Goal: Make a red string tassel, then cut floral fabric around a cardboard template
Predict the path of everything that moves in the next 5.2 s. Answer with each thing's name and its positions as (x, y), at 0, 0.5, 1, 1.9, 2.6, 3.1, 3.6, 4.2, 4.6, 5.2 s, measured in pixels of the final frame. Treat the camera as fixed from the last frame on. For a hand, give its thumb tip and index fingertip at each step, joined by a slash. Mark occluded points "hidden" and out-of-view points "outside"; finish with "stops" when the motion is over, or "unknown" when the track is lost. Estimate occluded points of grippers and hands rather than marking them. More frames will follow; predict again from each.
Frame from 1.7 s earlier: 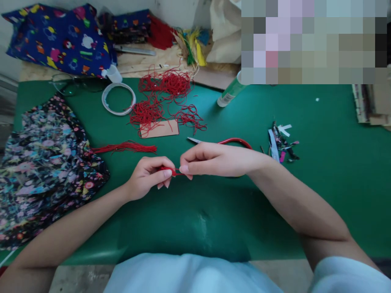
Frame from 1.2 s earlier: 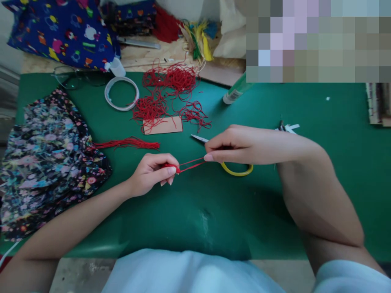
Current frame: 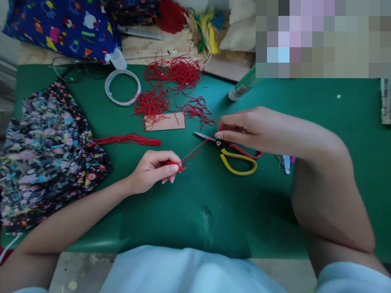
red string tassel bundle: (175, 165) (175, 165) (173, 161) (174, 162) (176, 169) (175, 159) (182, 169) (184, 167) (182, 158) (173, 159)
left hand: (180, 167)/(179, 173) (181, 167)/(181, 171) (176, 163)/(177, 168) (179, 162)/(178, 169) (185, 172)/(181, 177) (180, 161)/(176, 165) (178, 167)/(174, 173) (177, 162)/(174, 170) (177, 155)/(173, 159) (181, 159)/(176, 161)
right hand: (216, 136)/(226, 141) (184, 162)/(182, 153) (181, 155)/(182, 159) (184, 155)/(184, 159) (183, 166)/(190, 171) (180, 155)/(180, 155) (177, 164)/(182, 171) (179, 163)/(188, 172) (179, 151)/(187, 160) (185, 155)/(183, 160)

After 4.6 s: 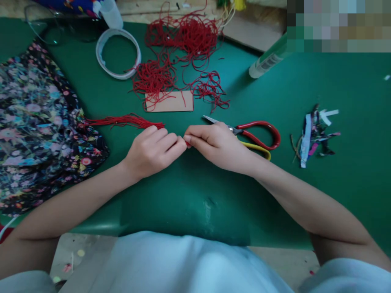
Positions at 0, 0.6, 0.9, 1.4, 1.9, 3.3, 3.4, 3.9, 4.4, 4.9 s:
red string tassel bundle: (187, 145) (177, 145) (181, 143) (185, 147) (184, 147) (178, 149) (178, 147) (182, 157) (187, 156) (177, 161)
left hand: (182, 142)/(177, 146) (187, 146)/(181, 148) (182, 143)/(182, 149) (185, 146)/(181, 152) (182, 146)/(181, 149) (187, 154)/(191, 129) (186, 153)/(190, 133) (188, 155)/(178, 169) (192, 153)/(178, 167) (187, 160)/(170, 171)
right hand: (185, 137)/(193, 148) (192, 141)/(188, 148) (191, 142)/(191, 148) (186, 140)/(196, 151) (184, 140)/(193, 152) (188, 144)/(185, 150) (189, 145)/(188, 152) (187, 158)/(190, 159) (189, 154)/(195, 159) (185, 150)/(197, 159)

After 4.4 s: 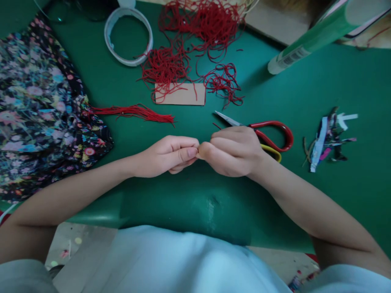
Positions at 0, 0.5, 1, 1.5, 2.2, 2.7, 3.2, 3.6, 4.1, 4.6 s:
red string tassel bundle: (197, 152) (186, 157) (197, 155) (193, 147) (192, 142) (192, 145) (190, 144) (191, 146) (196, 156) (197, 160)
left hand: (204, 149)/(187, 163) (197, 157)/(178, 167) (202, 153)/(182, 167) (198, 149)/(180, 164) (200, 145)/(180, 157) (200, 147)/(180, 160) (195, 146)/(179, 158) (193, 150)/(182, 164) (197, 156)/(186, 173) (197, 162)/(187, 177)
right hand: (200, 150)/(204, 156) (197, 146)/(208, 156) (211, 113)/(214, 110) (198, 144)/(197, 150) (201, 145)/(196, 148) (202, 142)/(194, 146) (245, 122)/(243, 126) (227, 162)/(223, 161) (201, 164)/(203, 158) (198, 170)/(200, 165)

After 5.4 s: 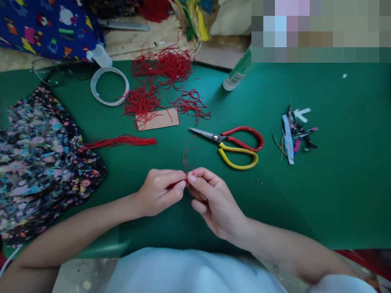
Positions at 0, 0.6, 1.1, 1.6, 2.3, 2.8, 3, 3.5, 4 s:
red string tassel bundle: (185, 178) (183, 182) (182, 180) (180, 182) (180, 182) (179, 181) (179, 181) (177, 179) (180, 185)
right hand: (187, 178)/(193, 179) (192, 178)/(183, 180) (191, 182)/(181, 179) (192, 177)/(186, 178) (192, 173)/(191, 168) (189, 191)/(196, 196) (189, 194)/(197, 201) (174, 206)/(186, 204) (188, 177)/(187, 177)

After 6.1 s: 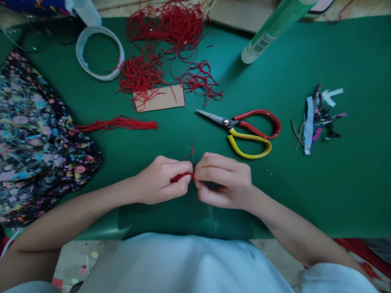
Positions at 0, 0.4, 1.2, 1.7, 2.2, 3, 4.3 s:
right hand: (196, 176)/(196, 186) (194, 171)/(197, 177) (198, 165)/(198, 167) (195, 164)/(195, 169) (196, 170)/(206, 170) (197, 164)/(189, 167) (194, 173)/(189, 180)

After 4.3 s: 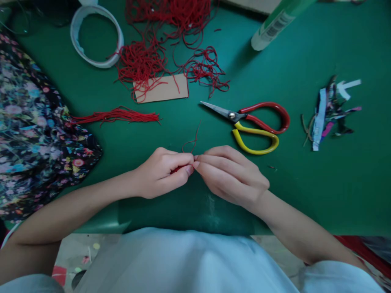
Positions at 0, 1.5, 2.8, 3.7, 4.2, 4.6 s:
red string tassel bundle: (185, 167) (187, 166) (192, 165) (193, 165) (194, 164) (189, 153)
left hand: (192, 166)/(181, 178) (194, 166)/(182, 179) (195, 165)/(181, 178) (195, 166)/(180, 179) (193, 165)/(184, 179) (190, 154)/(179, 172)
right hand: (197, 168)/(191, 175) (198, 165)/(204, 166) (202, 156)/(204, 161) (222, 145)/(228, 142) (213, 169)/(187, 144) (211, 145)/(197, 116)

